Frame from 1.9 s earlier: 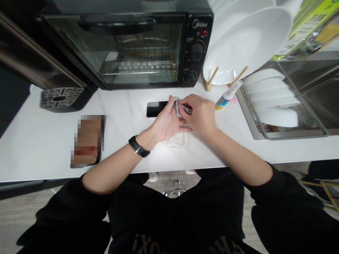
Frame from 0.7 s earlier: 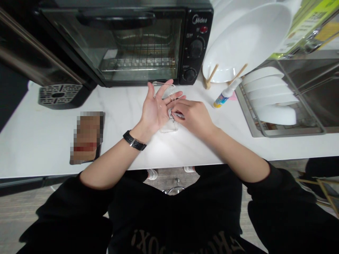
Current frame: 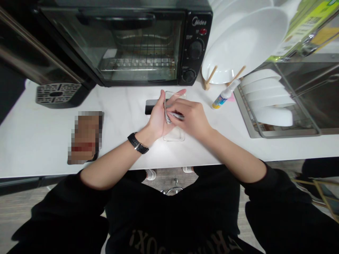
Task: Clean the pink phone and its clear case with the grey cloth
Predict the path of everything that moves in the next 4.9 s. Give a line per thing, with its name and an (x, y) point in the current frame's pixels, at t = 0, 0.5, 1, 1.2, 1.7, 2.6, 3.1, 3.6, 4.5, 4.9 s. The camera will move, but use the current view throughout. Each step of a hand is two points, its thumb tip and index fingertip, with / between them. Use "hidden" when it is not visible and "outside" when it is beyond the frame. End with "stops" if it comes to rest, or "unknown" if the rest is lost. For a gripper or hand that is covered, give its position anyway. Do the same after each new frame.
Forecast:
clear phone case: (174, 118) (158, 102) (178, 121) (179, 124) (165, 107) (174, 122) (170, 117) (171, 116) (172, 114) (171, 117)
grey cloth: (171, 116) (170, 121) (180, 107) (180, 107) (167, 127) (178, 107) (182, 98) (159, 133) (159, 133) (169, 114)
left hand: (164, 89)/(185, 90) (138, 78)/(160, 75) (169, 89)/(188, 94) (173, 92)/(193, 100) (146, 82)/(169, 80) (173, 88)/(190, 102) (179, 91)/(177, 110) unknown
right hand: (169, 112)/(167, 116) (170, 119)/(170, 124) (182, 103)/(178, 105) (177, 104)/(174, 106) (164, 128)/(165, 132) (176, 105)/(174, 108) (184, 93)/(181, 92) (162, 135)/(157, 135) (161, 133)/(156, 134) (171, 115)/(165, 112)

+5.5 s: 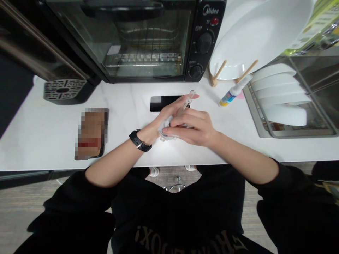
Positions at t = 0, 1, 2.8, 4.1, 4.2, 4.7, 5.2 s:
grey cloth: (166, 130) (165, 132) (169, 122) (166, 130) (167, 130) (189, 96) (174, 121)
left hand: (187, 103)/(195, 97) (188, 103)/(193, 97) (187, 101)/(188, 99) (186, 91)/(194, 89) (187, 91)/(195, 88) (186, 99)/(188, 99) (187, 97)/(193, 95)
right hand: (169, 132)/(165, 130) (166, 135)/(163, 134) (174, 125)/(168, 121) (171, 131)/(167, 130) (168, 134)/(165, 134) (190, 97)/(186, 92) (179, 123)/(174, 120)

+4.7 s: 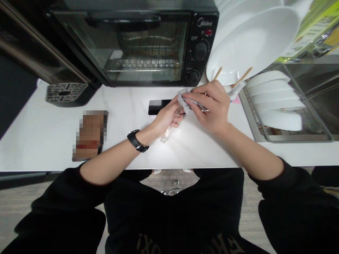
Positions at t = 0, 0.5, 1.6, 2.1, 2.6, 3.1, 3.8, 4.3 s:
clear phone case: (175, 120) (177, 116) (178, 115) (175, 119) (175, 116) (175, 121) (188, 97) (180, 103)
grey cloth: (185, 101) (171, 124) (166, 133) (187, 102) (170, 124) (175, 116) (203, 96) (210, 87)
left hand: (183, 103)/(185, 103) (184, 101)/(190, 100) (186, 102)/(191, 99) (186, 98)/(188, 104) (185, 100)/(190, 100) (185, 108)/(188, 104) (199, 139)/(198, 77) (190, 111)/(198, 69)
right hand: (187, 101)/(183, 97) (175, 127)/(171, 123) (170, 133)/(164, 132) (189, 101)/(183, 95) (174, 128)/(170, 125) (179, 120)/(171, 116) (198, 92)/(195, 92) (214, 87)/(210, 79)

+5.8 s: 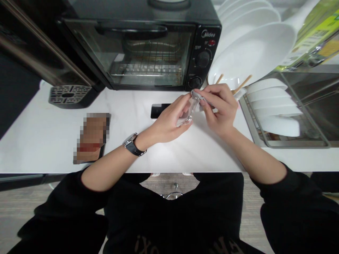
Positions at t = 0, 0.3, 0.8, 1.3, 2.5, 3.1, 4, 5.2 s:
grey cloth: (200, 99) (201, 100) (195, 115) (199, 103) (199, 107) (196, 114) (197, 114) (188, 118)
left hand: (196, 124)/(199, 93) (194, 125)/(199, 92) (187, 124)/(201, 95) (185, 124)/(199, 98) (184, 122)/(198, 102) (183, 123)/(198, 101) (182, 122)/(197, 102) (193, 120)/(197, 100)
right hand: (202, 101)/(194, 91) (203, 102)/(194, 92) (198, 121)/(189, 118) (200, 103)/(190, 94) (198, 104)/(194, 96) (197, 117)/(190, 109) (195, 119)/(189, 112) (192, 130)/(180, 122)

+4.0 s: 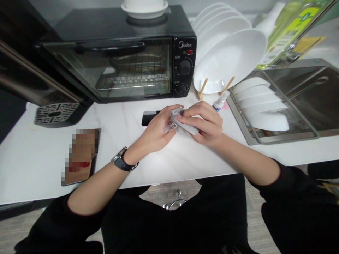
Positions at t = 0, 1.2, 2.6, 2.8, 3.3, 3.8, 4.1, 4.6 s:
grey cloth: (183, 122) (174, 126) (182, 110) (182, 110) (180, 124) (182, 112) (179, 123) (184, 110)
left hand: (172, 130)/(184, 108) (182, 127)/(184, 106) (172, 131)/(186, 106) (173, 131)/(186, 106) (173, 131)/(188, 110) (174, 131)/(187, 106) (177, 131)/(191, 112) (186, 143)/(192, 105)
right hand: (181, 126)/(174, 121) (180, 138)/(167, 132) (183, 114)/(179, 107) (183, 114)/(178, 106) (181, 128)/(176, 119) (183, 118)/(178, 110) (179, 131)/(175, 124) (186, 114)/(180, 106)

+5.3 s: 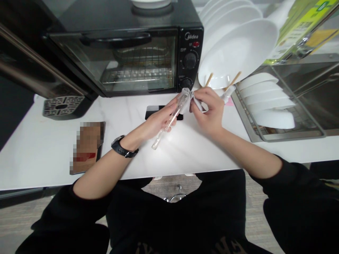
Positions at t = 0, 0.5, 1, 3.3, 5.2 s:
grey cloth: (189, 102) (164, 135) (181, 109) (162, 142) (164, 137)
right hand: (192, 101)/(187, 98) (170, 139)/(161, 135) (184, 109)/(178, 102) (167, 143)/(160, 141) (170, 135)/(164, 131)

